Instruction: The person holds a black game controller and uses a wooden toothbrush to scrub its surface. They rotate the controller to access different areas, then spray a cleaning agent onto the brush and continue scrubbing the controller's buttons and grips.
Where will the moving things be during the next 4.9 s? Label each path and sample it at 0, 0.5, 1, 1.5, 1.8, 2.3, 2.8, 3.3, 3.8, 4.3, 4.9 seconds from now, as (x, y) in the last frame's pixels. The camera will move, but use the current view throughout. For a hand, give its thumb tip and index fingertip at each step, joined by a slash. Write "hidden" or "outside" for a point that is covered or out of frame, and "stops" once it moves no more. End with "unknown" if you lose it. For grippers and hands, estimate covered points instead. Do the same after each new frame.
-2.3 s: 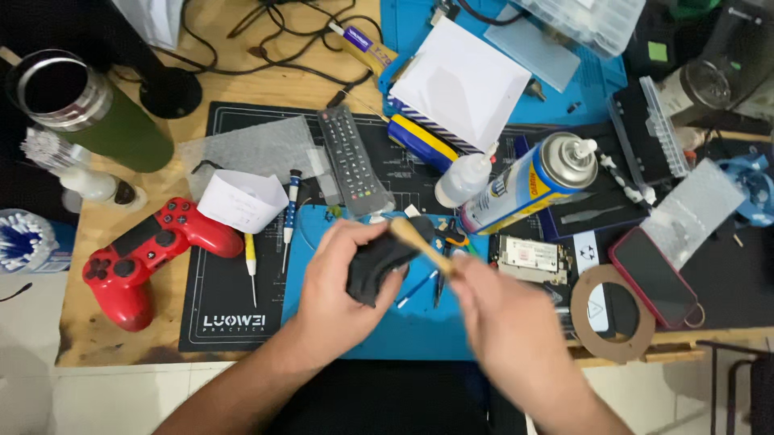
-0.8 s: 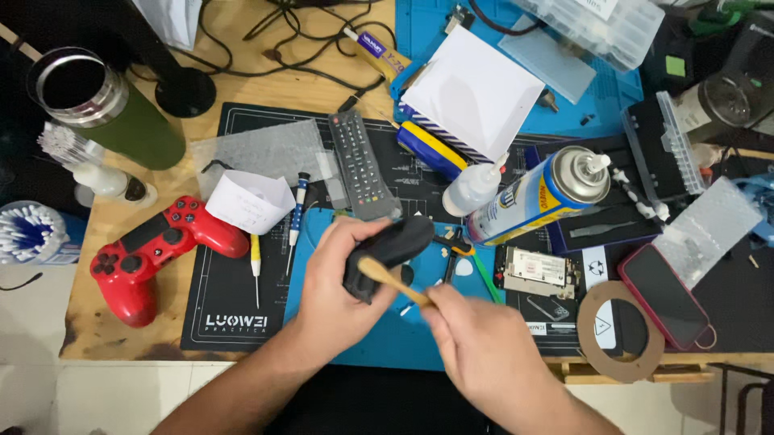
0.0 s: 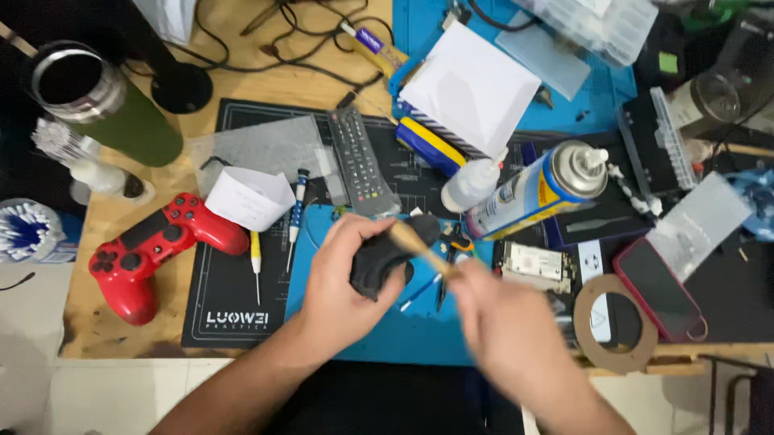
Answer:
black game controller: (386, 254) (397, 260) (400, 261) (405, 261) (404, 260) (394, 264) (409, 258) (411, 260) (406, 261) (411, 258) (402, 261)
wooden toothbrush: (431, 256) (443, 280) (425, 281) (430, 281) (425, 280) (453, 276) (417, 284) (444, 275) (464, 271) (418, 293) (454, 268)
left hand: (399, 266)/(392, 228) (403, 281)/(410, 239) (420, 290)/(414, 243) (425, 291)/(417, 242) (424, 290)/(416, 241) (421, 287)/(413, 241) (419, 280)/(417, 233) (431, 282)/(424, 235) (429, 282)/(417, 234) (429, 283)/(415, 235) (426, 280)/(409, 232)
right hand: (453, 289)/(455, 290) (479, 291)/(488, 304) (463, 298)/(479, 301) (463, 305)/(474, 303) (460, 305)/(473, 300) (489, 298)/(501, 293) (451, 305)/(479, 308) (473, 300)/(488, 302) (498, 294)/(492, 299) (454, 321)/(460, 325) (494, 298)/(485, 305)

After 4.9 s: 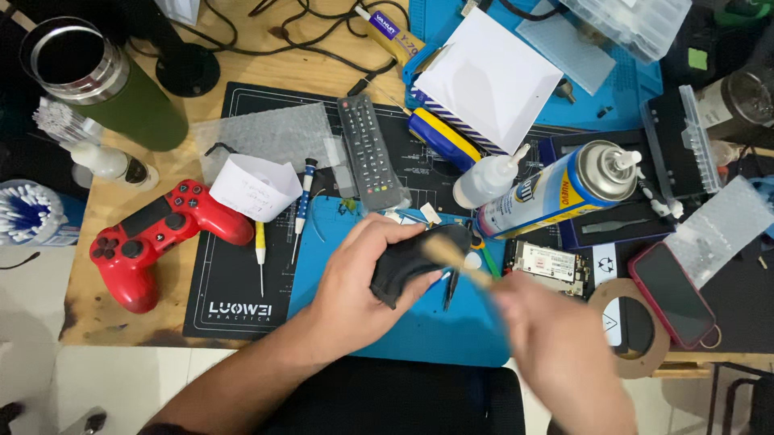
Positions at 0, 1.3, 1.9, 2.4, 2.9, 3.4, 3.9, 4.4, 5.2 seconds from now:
black game controller: (411, 260) (411, 255) (407, 254) (411, 256) (410, 252) (389, 241) (391, 242) (398, 244) (382, 255)
wooden toothbrush: (463, 266) (443, 287) (443, 279) (421, 299) (428, 285) (445, 246) (434, 244) (451, 242) (481, 265)
left hand: (436, 280)/(420, 229) (429, 276)/(418, 230) (424, 277)/(414, 229) (428, 281)/(415, 232) (427, 275)/(416, 231) (402, 256)/(400, 212) (408, 257)/(403, 215) (411, 258)/(406, 219) (396, 253)/(383, 215)
right hand: (505, 299)/(494, 305) (471, 315)/(477, 320) (482, 316)/(476, 316) (450, 326)/(462, 330) (456, 321)/(464, 325) (470, 277)/(468, 282) (460, 279)/(462, 281) (480, 269)/(477, 278) (513, 291)/(504, 310)

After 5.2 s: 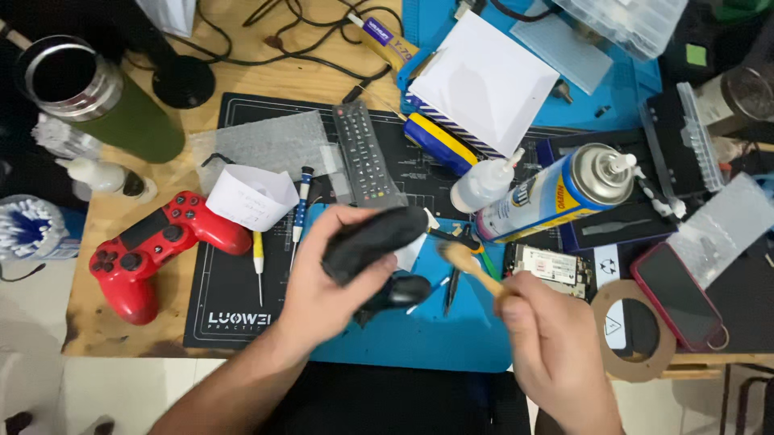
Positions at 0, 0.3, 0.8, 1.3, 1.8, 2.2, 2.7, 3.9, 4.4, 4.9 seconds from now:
black game controller: (376, 263) (380, 279) (375, 283) (377, 286) (372, 283) stops
wooden toothbrush: (478, 271) (453, 257) (471, 236) (440, 264) (445, 257) (466, 249) (429, 265) (449, 245) (434, 250) (438, 248)
left hand: (390, 262)/(377, 223) (393, 262)/(382, 225) (392, 268)/(380, 230) (396, 273)/(382, 235) (388, 265)/(371, 233) (381, 260)/(360, 225) (390, 270)/(373, 232) (383, 264)/(362, 229) stops
right hand: (510, 297)/(502, 316) (476, 282)/(472, 301) (497, 263)/(492, 274) (464, 283)/(470, 297) (468, 280)/(473, 299) (491, 275)/(487, 294) (456, 285)/(456, 298) (469, 261)/(467, 287) (451, 263)/(460, 282) (454, 264)/(442, 291)

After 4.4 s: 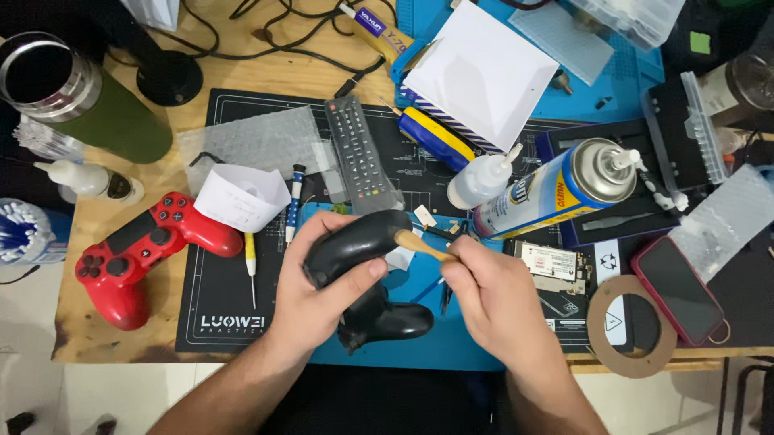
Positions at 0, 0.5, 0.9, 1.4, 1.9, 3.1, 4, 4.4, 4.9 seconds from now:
wooden toothbrush: (429, 250) (433, 249) (421, 246) (424, 241) (425, 242) (428, 249) (409, 272) (384, 279) (386, 276)
left hand: (380, 266)/(361, 233) (378, 264)/(358, 230) (382, 263)/(360, 229) (384, 263)/(364, 229) (385, 263)/(364, 232) (382, 263)/(365, 237) (328, 242)/(369, 227) (301, 214)/(377, 232) (323, 212)/(380, 229)
right hand: (447, 263)/(456, 282) (449, 266)/(437, 292) (435, 261)/(430, 295) (435, 259)/(431, 287) (442, 258)/(441, 287) (444, 268)/(446, 290) (428, 290)/(430, 303) (405, 298)/(409, 302) (408, 292)/(416, 300)

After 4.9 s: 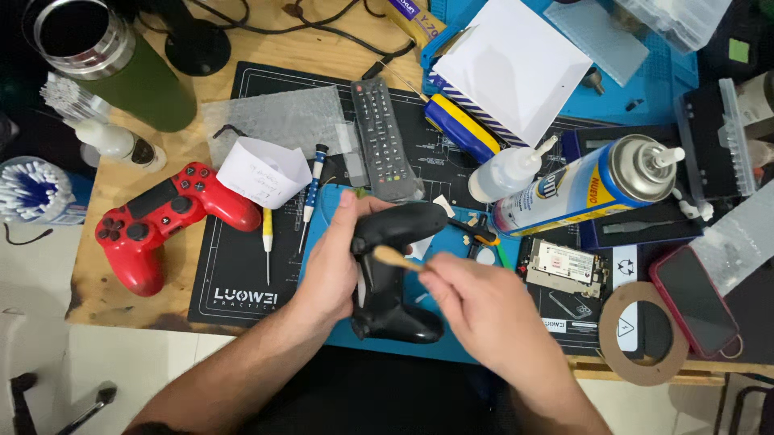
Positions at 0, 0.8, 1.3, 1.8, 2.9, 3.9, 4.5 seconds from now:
black game controller: (386, 274) (378, 262) (380, 262) (356, 245) (343, 260) stops
wooden toothbrush: (404, 262) (413, 308) (387, 310) (443, 301) (434, 297) (413, 296) (416, 297)
left hand: (346, 192)/(401, 215) (340, 182)/(384, 204) (342, 184)/(388, 205) (303, 174)/(349, 190) (340, 225)/(332, 210) (349, 230)/(326, 205) (350, 233)/(325, 206)
right hand: (426, 280)/(432, 289) (432, 307)/(464, 319) (405, 311)/(445, 315) (462, 303)/(481, 327) (451, 324)/(442, 270) (421, 341)/(411, 288) (421, 342)/(411, 291)

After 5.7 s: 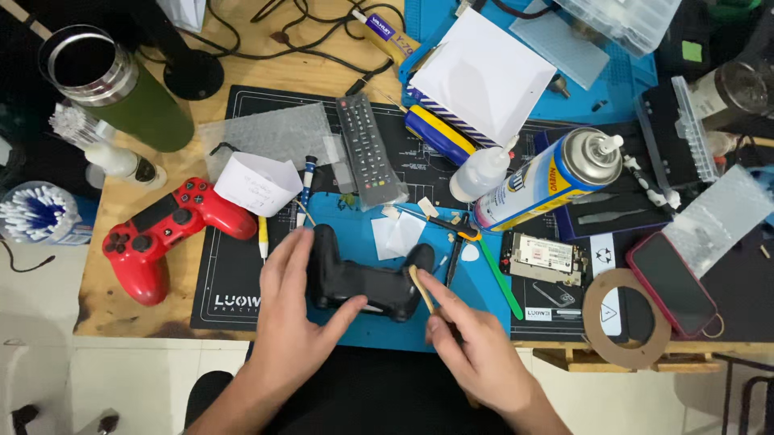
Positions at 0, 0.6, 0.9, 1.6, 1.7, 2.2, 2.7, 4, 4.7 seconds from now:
black game controller: (366, 282) (368, 284) (368, 281) (366, 282) (366, 282) (366, 281) (379, 249) (414, 252) (414, 249)
wooden toothbrush: (428, 300) (452, 286) (437, 279) (430, 276) (436, 268) (454, 272) (432, 239) (406, 310) (406, 310)
left hand: (359, 299)/(309, 232) (408, 334)/(417, 270) (407, 339)/(418, 269) (395, 327)/(415, 268) (394, 323)/(414, 268) (389, 323)/(408, 266) (377, 301)/(366, 219) (346, 270)/(324, 218) (348, 263)/(329, 221)
right hand: (432, 324)/(421, 272) (453, 314)/(450, 260) (446, 316)/(434, 264) (447, 323)/(427, 268) (451, 311)/(433, 257) (457, 298)/(448, 245) (436, 274)/(427, 231) (462, 279)/(479, 233) (457, 264)/(480, 223)

